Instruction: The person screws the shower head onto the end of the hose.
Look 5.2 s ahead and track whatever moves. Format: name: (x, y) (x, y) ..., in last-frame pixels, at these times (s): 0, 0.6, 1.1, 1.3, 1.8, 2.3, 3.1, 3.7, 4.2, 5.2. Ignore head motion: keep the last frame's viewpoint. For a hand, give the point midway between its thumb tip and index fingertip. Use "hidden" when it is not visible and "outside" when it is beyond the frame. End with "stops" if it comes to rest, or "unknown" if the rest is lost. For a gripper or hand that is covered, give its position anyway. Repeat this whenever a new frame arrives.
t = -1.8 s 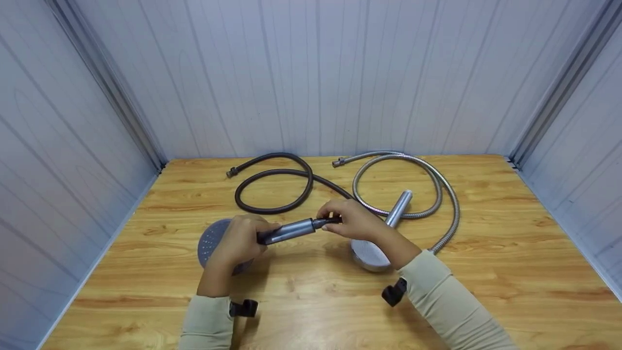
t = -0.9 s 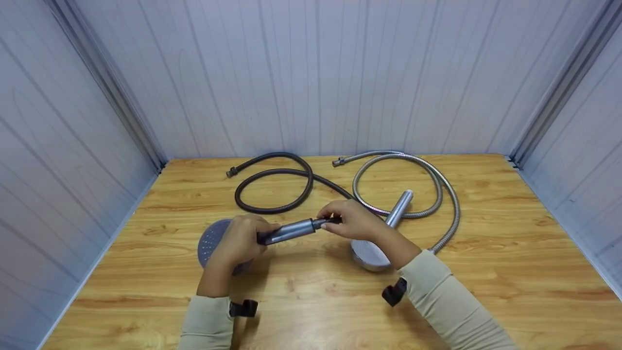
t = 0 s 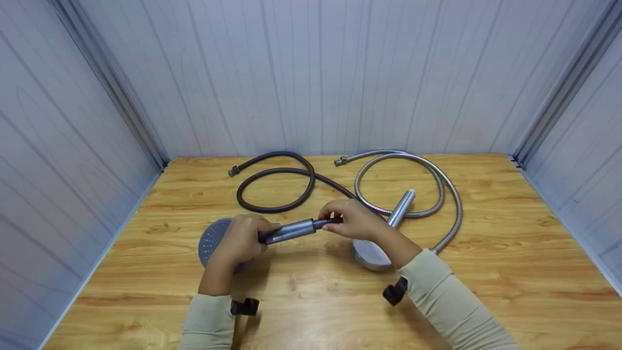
dark gray shower head: (252, 237) (250, 237) (249, 235) (247, 235) (244, 234) (244, 234) (236, 235) (229, 234) (225, 234) (225, 229)
left hand: (270, 232) (270, 231) (268, 230) (267, 230) (265, 228) (265, 227) (257, 229) (250, 226) (244, 226) (240, 226)
right hand: (318, 222) (318, 223) (317, 223) (316, 222) (327, 213) (330, 211) (326, 212) (321, 212) (314, 210) (308, 213)

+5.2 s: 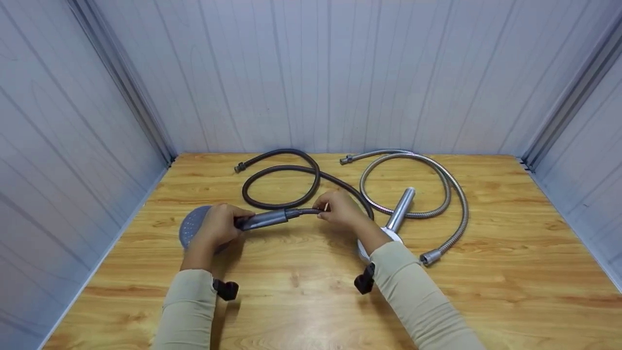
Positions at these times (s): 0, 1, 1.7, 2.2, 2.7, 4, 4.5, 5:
left hand: (245, 221) (234, 220) (234, 221) (239, 217) (251, 217) (274, 222) (280, 226) (290, 232)
right hand: (312, 211) (304, 219) (308, 220) (309, 219) (314, 220) (326, 225) (335, 226) (345, 227)

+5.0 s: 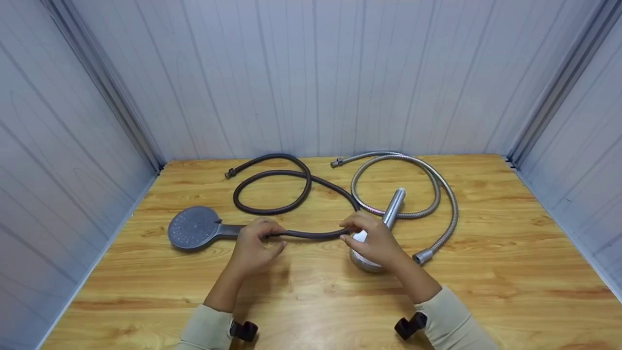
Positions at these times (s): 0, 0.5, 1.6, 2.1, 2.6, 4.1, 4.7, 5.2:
left hand: (282, 237) (294, 239) (311, 240) (322, 241) (333, 242) (370, 246) (387, 246) (388, 244)
right hand: (337, 230) (348, 233) (372, 239) (386, 241) (402, 241) (424, 248) stops

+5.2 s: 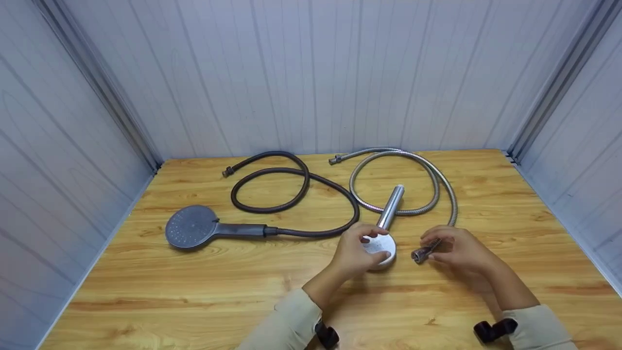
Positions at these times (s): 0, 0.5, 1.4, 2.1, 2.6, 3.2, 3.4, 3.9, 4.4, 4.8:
chrome shower head with white face: (381, 229) (381, 229) (381, 229) (374, 234) (367, 241) (362, 244) stops
left hand: (386, 242) (384, 235) (389, 231) (382, 237) (376, 239) stops

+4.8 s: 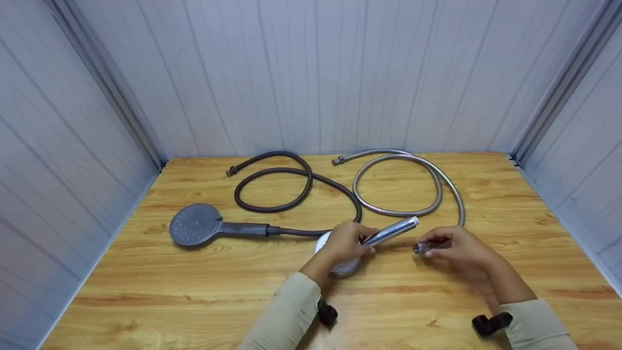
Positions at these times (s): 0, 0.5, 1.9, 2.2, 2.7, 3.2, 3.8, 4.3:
chrome shower head with white face: (361, 243) (358, 242) (349, 243) stops
left hand: (374, 238) (373, 237) (364, 240) (362, 240) (361, 241) stops
right hand: (419, 246) (420, 244) (416, 232) (413, 233) (410, 234) stops

